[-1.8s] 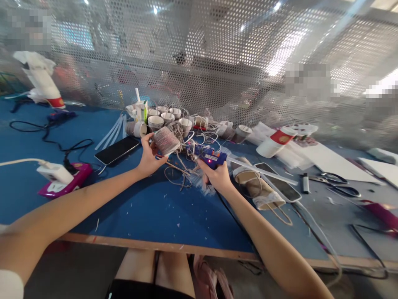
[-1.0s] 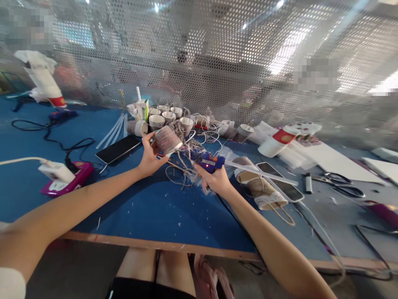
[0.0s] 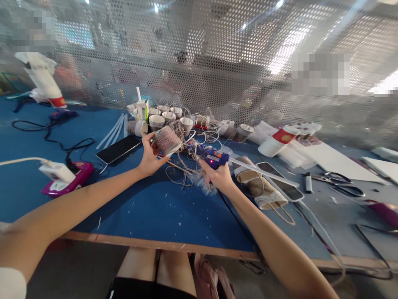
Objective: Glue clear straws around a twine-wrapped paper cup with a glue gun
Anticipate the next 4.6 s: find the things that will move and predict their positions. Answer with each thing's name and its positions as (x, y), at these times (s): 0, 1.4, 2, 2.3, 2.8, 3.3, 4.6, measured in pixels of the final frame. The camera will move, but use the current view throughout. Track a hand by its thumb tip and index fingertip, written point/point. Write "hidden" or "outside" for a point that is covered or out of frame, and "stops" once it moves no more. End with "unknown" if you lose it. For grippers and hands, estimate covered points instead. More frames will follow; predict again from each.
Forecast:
twine-wrapped paper cup: (168, 140) (168, 141) (168, 141) (170, 143) (174, 150) stops
blue hot glue gun: (213, 156) (220, 152) (223, 169) stops
strand of jute twine: (177, 167) (177, 167) (177, 167) (181, 169) (194, 157) (195, 157) (192, 158)
left hand: (171, 157)/(156, 136) (171, 155)/(158, 132) (169, 156)/(157, 132) (170, 158)/(160, 133) (174, 161)/(172, 138) (173, 162)/(169, 137) (172, 166)/(167, 140)
right hand: (195, 157)/(201, 165) (215, 155)/(221, 155) (193, 165)/(195, 156) (181, 168)/(185, 174) (203, 151)/(197, 157) (205, 149)/(201, 156) (188, 154)/(193, 167)

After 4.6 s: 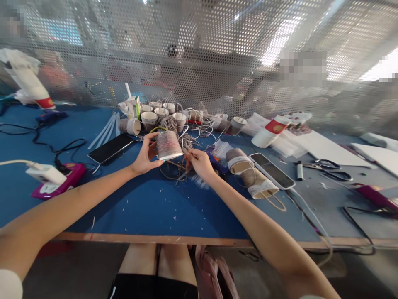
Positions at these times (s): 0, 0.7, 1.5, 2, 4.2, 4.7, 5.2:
twine-wrapped paper cup: (169, 145) (173, 149) (172, 151) (169, 144) (160, 136) stops
blue hot glue gun: (216, 164) (216, 164) (216, 164) (216, 164) (194, 161) (198, 156) (200, 153)
strand of jute twine: (185, 152) (184, 167) (181, 166) (178, 162) (171, 162) stops
left hand: (165, 162)/(160, 136) (166, 166)/(166, 136) (169, 163)/(169, 135) (168, 157)/(163, 132) (164, 150)/(150, 129) stops
right hand: (181, 149)/(187, 161) (180, 173)/(183, 137) (178, 163)/(183, 138) (181, 162)/(185, 168) (179, 162)/(184, 165) (182, 158)/(191, 165) (186, 155)/(192, 163)

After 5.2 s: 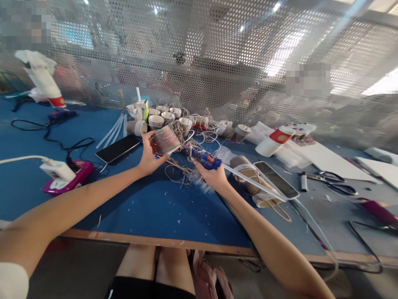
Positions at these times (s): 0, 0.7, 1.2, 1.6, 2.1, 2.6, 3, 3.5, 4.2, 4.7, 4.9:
twine-wrapped paper cup: (167, 140) (166, 140) (168, 145) (172, 146) (176, 149) (176, 150) (177, 150) (176, 149) (179, 152) (176, 165) (174, 159)
blue hot glue gun: (206, 159) (210, 163) (223, 172) stops
strand of jute twine: (177, 165) (177, 165) (177, 166) (189, 155) (191, 153) (191, 154) (191, 155) (191, 154) (194, 157) (191, 159) (191, 154)
left hand: (170, 156)/(157, 134) (169, 154)/(156, 131) (172, 156)/(165, 133) (174, 159)/(167, 136) (172, 162)/(168, 139) (172, 164)/(168, 141) (172, 165)/(167, 141) (169, 164)/(166, 139) (174, 167)/(176, 136) (174, 171)/(180, 148) (175, 170)/(176, 146)
right hand: (191, 159)/(197, 168) (209, 165)/(211, 146) (176, 166)/(178, 175) (189, 154)/(189, 166) (192, 151)/(192, 163) (190, 152)/(193, 164) (189, 152)/(194, 165) (188, 152)/(191, 165) (194, 153)/(192, 165) (185, 157)/(188, 166) (189, 153)/(190, 164)

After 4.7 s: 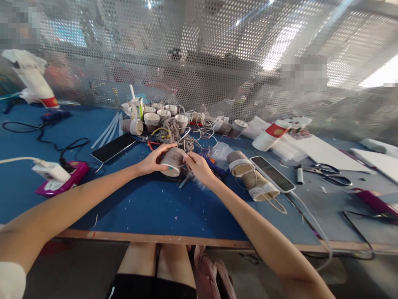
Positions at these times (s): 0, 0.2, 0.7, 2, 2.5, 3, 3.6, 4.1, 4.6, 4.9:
twine-wrapped paper cup: (172, 162) (171, 156) (160, 137) (162, 138) (163, 139) (163, 139) (164, 138) (156, 135) (163, 138) (165, 140)
blue hot glue gun: (215, 166) (215, 166) (205, 154) (198, 163) (197, 162) (202, 161) (206, 157) (214, 152) (216, 167) (216, 167)
strand of jute twine: (185, 155) (185, 151) (173, 161) stops
left hand: (170, 169)/(176, 145) (172, 167)/(173, 143) (167, 153)/(148, 130) stops
right hand: (181, 154)/(185, 163) (185, 150)/(187, 160) (204, 155)/(208, 143) (191, 164)/(193, 164) (189, 165)/(192, 167) (191, 162)/(194, 170) (194, 159)/(198, 168) (210, 156)/(215, 157) (198, 154)/(202, 146) (179, 161)/(176, 160)

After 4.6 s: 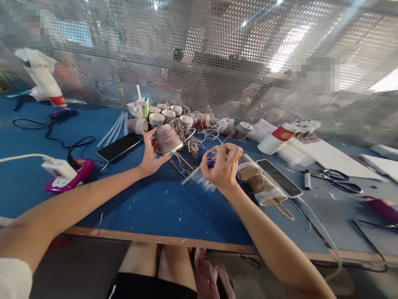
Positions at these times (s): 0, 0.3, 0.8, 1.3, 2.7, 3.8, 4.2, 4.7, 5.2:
twine-wrapped paper cup: (169, 140) (170, 141) (174, 146) (177, 149) (177, 150) (180, 149) (183, 153) (182, 156) (181, 152)
strand of jute twine: (181, 164) (182, 161) (190, 156) (192, 153) (194, 155) (196, 158) hidden hidden hidden
left hand: (172, 155)/(157, 131) (174, 156)/(159, 132) (176, 161)/(167, 135) (177, 164)/(171, 138) (172, 165)/(169, 139) (173, 158)/(172, 142) (176, 168)/(178, 141) (174, 171)/(182, 141) (173, 166)/(177, 139)
right hand: (204, 157)/(208, 148) (184, 162)/(181, 161) (191, 154)/(190, 169) (191, 152)/(192, 165) (191, 154)/(193, 167) (191, 157)/(194, 147) (184, 167)/(191, 143) (185, 168)/(188, 143) (184, 166)/(187, 140)

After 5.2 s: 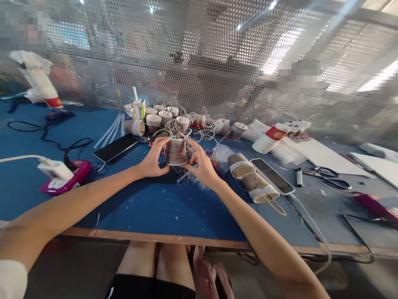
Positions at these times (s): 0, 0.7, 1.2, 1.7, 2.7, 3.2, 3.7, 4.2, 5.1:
twine-wrapped paper cup: (177, 152) (154, 134) (158, 136) (159, 138) (161, 141) stops
blue hot glue gun: (218, 168) (208, 158) (209, 159) (205, 153) (192, 160) (195, 160) (199, 157) (201, 155) (208, 154)
left hand: (169, 166)/(173, 139) (163, 143)/(144, 126) (164, 147)/(147, 127) (163, 149)/(152, 128) (166, 152)/(156, 130) stops
right hand: (181, 165)/(183, 139) (204, 161)/(210, 155) (211, 164)/(216, 159) (193, 156)/(196, 161) (181, 163)/(186, 169) (184, 162)/(189, 168) (186, 159)/(191, 164) (189, 157)/(195, 164) (201, 157)/(200, 142)

